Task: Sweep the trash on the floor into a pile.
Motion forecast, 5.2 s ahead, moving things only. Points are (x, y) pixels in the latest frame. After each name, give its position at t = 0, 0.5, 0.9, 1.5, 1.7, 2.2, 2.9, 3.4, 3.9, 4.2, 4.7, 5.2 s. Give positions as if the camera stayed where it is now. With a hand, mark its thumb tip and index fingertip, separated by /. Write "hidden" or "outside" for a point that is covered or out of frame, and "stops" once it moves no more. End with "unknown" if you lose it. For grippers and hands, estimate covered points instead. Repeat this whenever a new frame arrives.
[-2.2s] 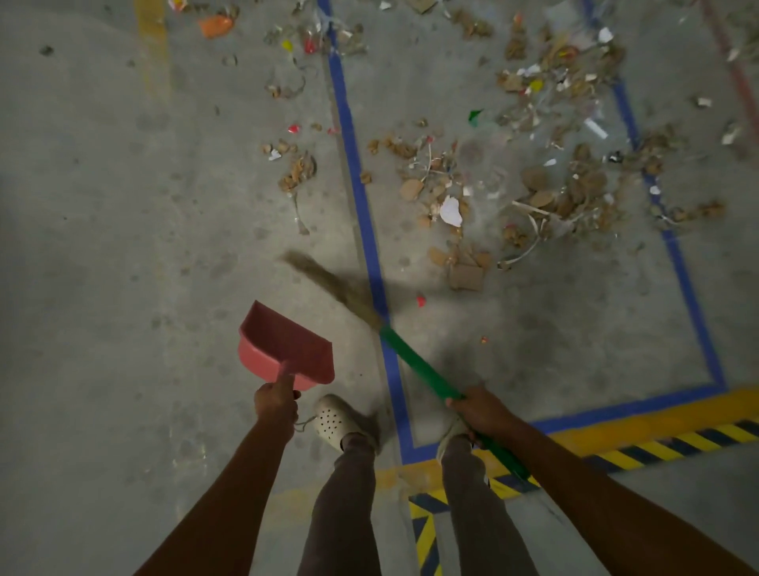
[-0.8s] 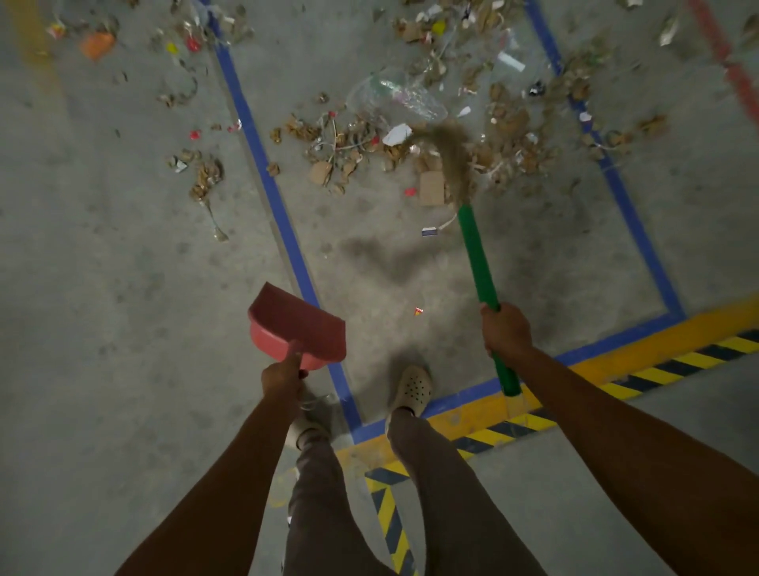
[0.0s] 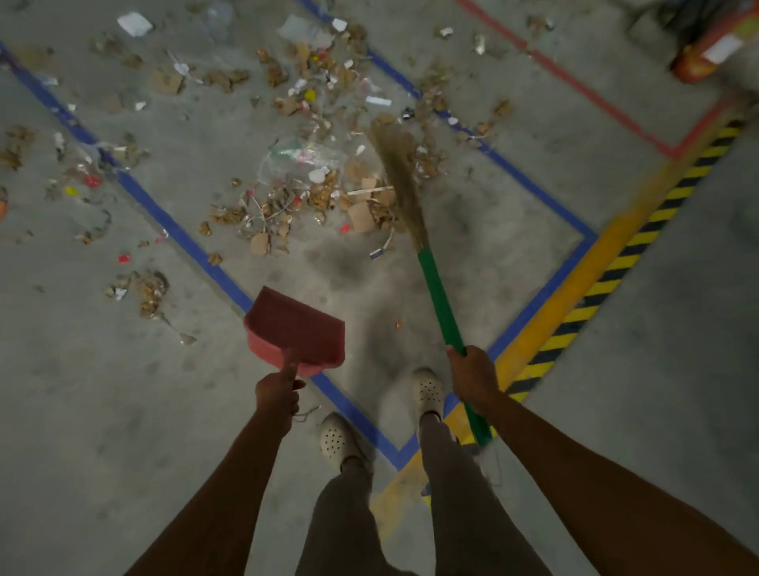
red plastic dustpan: (295, 331) (251, 346) (238, 325) (190, 221) (176, 190) (239, 145) (318, 110) (352, 94) (326, 85) (307, 66) (370, 40) (404, 55)
grass broom with green handle: (429, 268) (402, 366) (374, 421) (282, 246) (266, 197) (377, 186) (381, 127) (482, 140) (403, 128) (370, 75) (499, 92) (486, 106)
cardboard, paper and plastic trash: (338, 178) (310, 184) (310, 184) (274, 129) (265, 96) (293, 61) (358, 30) (359, 22) (348, 10) outside outside outside
left hand: (295, 356)/(297, 379) (248, 376)/(242, 391) (225, 355)/(213, 371) (184, 242)/(177, 247) (168, 216)/(162, 220) (232, 169)/(226, 174) (313, 132)/(311, 136) (344, 117)/(339, 116) (319, 103)/(316, 108) (304, 84)/(301, 91) (361, 58)/(362, 55) (393, 71)/(399, 68)
right hand: (448, 346)/(454, 362) (401, 429)/(393, 461) (348, 478)/(331, 498) (271, 281)/(267, 297) (260, 244)/(270, 261) (356, 233)/(356, 252) (396, 174)/(402, 187) (462, 174)/(457, 193) (403, 159)/(406, 169) (392, 116)/(401, 125) (483, 125)/(477, 141) (485, 132)/(486, 146)

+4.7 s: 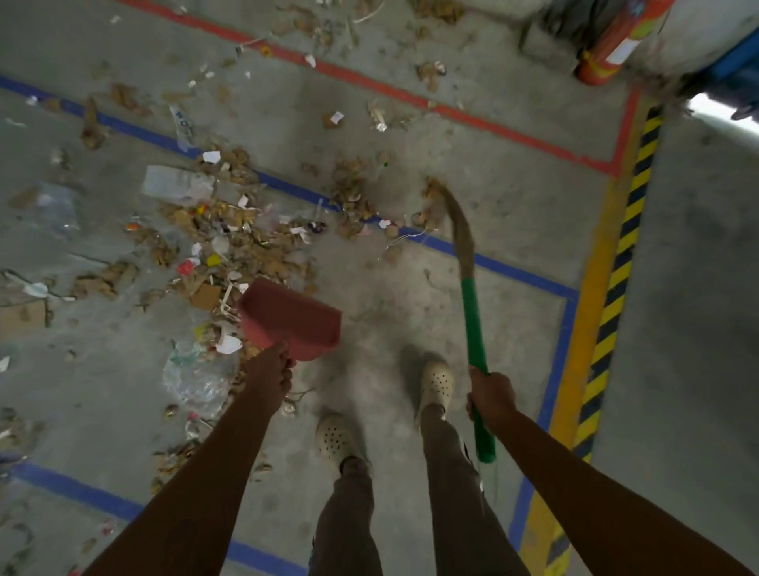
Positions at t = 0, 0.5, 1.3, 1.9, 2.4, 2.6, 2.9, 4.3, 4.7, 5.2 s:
red plastic dustpan: (289, 319) (334, 294) (353, 233) (323, 181) (303, 143) (325, 118) (355, 98) (390, 13) (345, 9) outside
grass broom with green handle: (471, 309) (449, 292) (523, 220) (423, 176) (375, 106) (436, 93) (525, 102) (511, 24) outside outside
cardboard, paper and plastic trash: (231, 249) (280, 237) (282, 201) (274, 141) (253, 80) (209, 256) (209, 256) (209, 256) outside outside
left hand: (287, 347)/(289, 353) (330, 322)/(338, 324) (354, 264)/(360, 268) (321, 208)/(329, 209) (304, 162)/(308, 168) (327, 141)/(331, 145) (360, 113)/(364, 125) (392, 32)/(396, 31) (351, 25)/(358, 25) outside
right hand: (472, 368)/(471, 386) (465, 337)/(471, 349) (530, 271)/(533, 290) (439, 210)/(445, 220) (422, 149)/(428, 158) (460, 138)/(468, 153) (512, 137)/(507, 146) (515, 48)/(519, 59) (446, 9)/(452, 14) outside

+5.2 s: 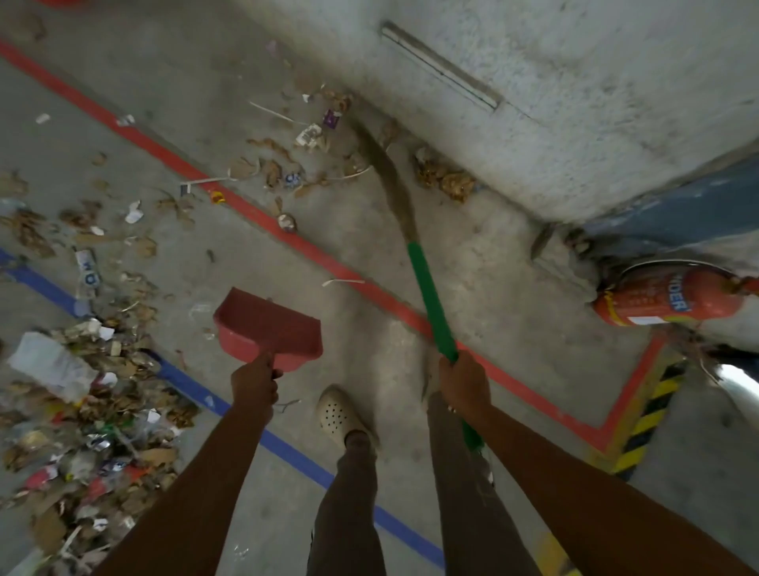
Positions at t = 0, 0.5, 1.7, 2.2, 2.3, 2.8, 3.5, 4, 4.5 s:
red plastic dustpan: (268, 329) (324, 291) (323, 255) (288, 259) (270, 268) (175, 296) (211, 216) (242, 181) (235, 182)
grass broom with green handle: (425, 278) (479, 263) (412, 208) (442, 182) (408, 197) (257, 220) (359, 110) (344, 74) (308, 109)
cardboard, paper and plastic trash: (89, 439) (164, 389) (168, 360) (114, 367) (114, 367) (15, 353) (69, 267) (100, 189) (101, 213)
left hand: (273, 356)/(274, 367) (328, 310)/(330, 327) (331, 276)/(339, 297) (301, 282)/(312, 296) (285, 292)/(294, 303) (193, 310)/(204, 320) (230, 242)/(237, 245) (261, 202)/(270, 205) (257, 208)/(264, 206)
right hand: (443, 355)/(451, 362) (496, 312)/(506, 322) (473, 247)/(485, 252) (463, 226)/(471, 239) (433, 239)/(443, 249) (341, 240)/(349, 237) (404, 134)/(416, 141) (413, 98)/(420, 104) (372, 107)/(382, 109)

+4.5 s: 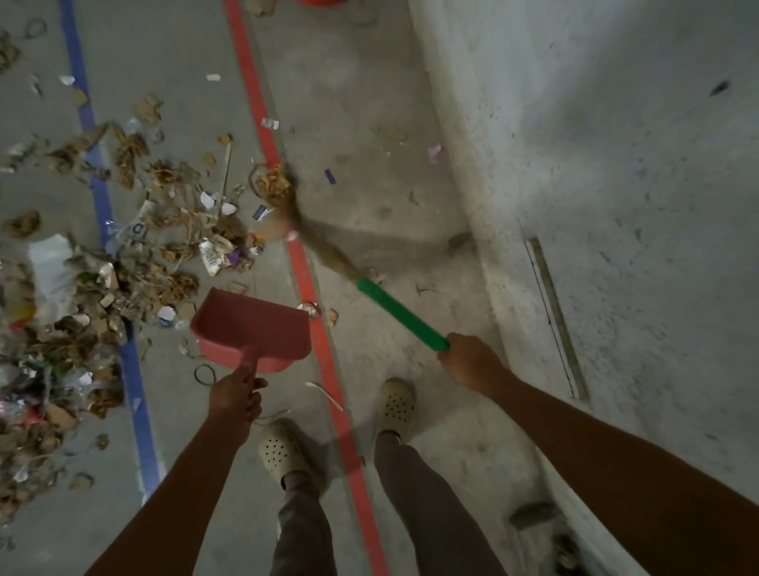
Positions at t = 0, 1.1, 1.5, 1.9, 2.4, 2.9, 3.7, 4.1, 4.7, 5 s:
red plastic dustpan: (251, 330) (56, 507) (5, 575) outside outside outside outside (45, 366) (126, 267) (113, 245)
grass broom with green handle: (382, 298) (239, 460) (308, 551) outside outside outside (72, 453) (229, 342) (341, 331) (228, 274)
cardboard, paper and plastic trash: (71, 333) outside outside outside outside outside outside (28, 349) (28, 349) outside
left hand: (251, 368)/(254, 378) (64, 525)/(66, 558) outside outside outside outside outside (42, 404)/(42, 418) (121, 297)/(118, 313) (111, 264)/(112, 278)
right hand: (438, 349)/(448, 355) (289, 561)/(306, 563) outside outside outside outside (113, 546)/(145, 541) (264, 476)/(280, 482) (331, 395)/(331, 410) (275, 346)/(289, 349)

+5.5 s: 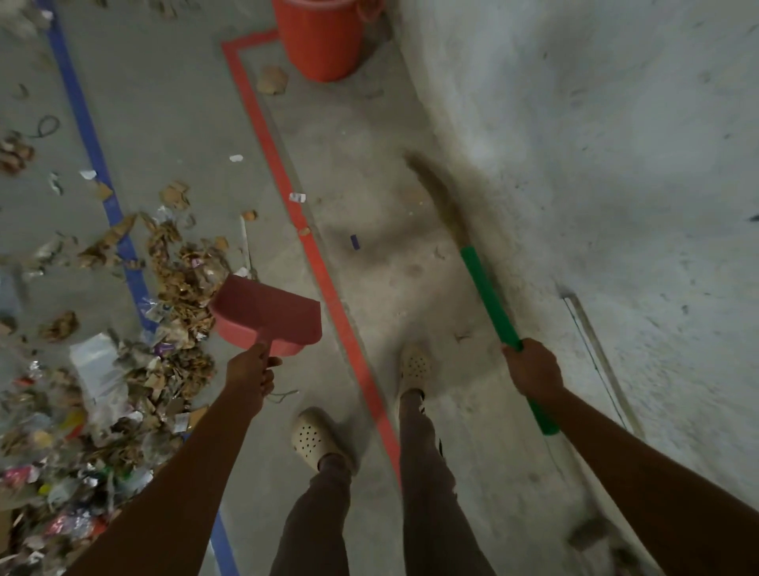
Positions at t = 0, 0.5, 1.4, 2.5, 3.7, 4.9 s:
red plastic dustpan: (266, 316) (317, 270) (264, 325) (100, 508) (56, 537) outside
grass broom with green handle: (480, 278) (438, 261) (368, 309) (92, 450) (283, 347) outside
cardboard, paper and plastic trash: (101, 422) (101, 422) (101, 422) (2, 522) outside outside
left hand: (268, 335)/(271, 354) (320, 294)/(325, 306) (271, 350)/(279, 359) (120, 528)/(136, 531) (73, 549)/(82, 570) outside
right hand: (504, 346)/(512, 359) (482, 311)/(490, 318) (407, 360)/(417, 369) (170, 464)/(188, 449) (325, 400)/(346, 407) outside

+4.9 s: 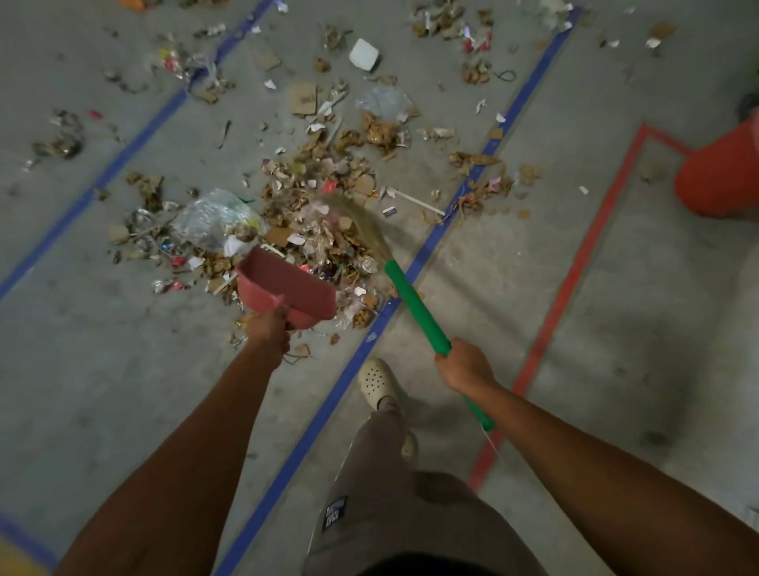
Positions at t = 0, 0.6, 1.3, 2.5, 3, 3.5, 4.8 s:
red plastic dustpan: (286, 289) (255, 318) (130, 256) (192, 282) (134, 245) (152, 217) (436, 164)
grass broom with green handle: (406, 291) (454, 405) (232, 261) (322, 403) (223, 273) (273, 282) (599, 250)
cardboard, paper and plastic trash: (296, 226) (290, 250) (196, 207) (219, 220) (184, 200) (183, 193) (344, 142)
left hand: (288, 299)/(288, 317) (254, 334)/(253, 355) (128, 268)/(124, 293) (185, 295)/(179, 316) (129, 258)/(125, 278) (146, 231)/(147, 247) (431, 174)/(427, 187)
right hand: (439, 354)/(449, 354) (445, 457)/(449, 467) (234, 320)/(250, 323) (292, 445)/(283, 451) (207, 340)/(223, 346) (258, 377)/(274, 385) (580, 303)/(577, 314)

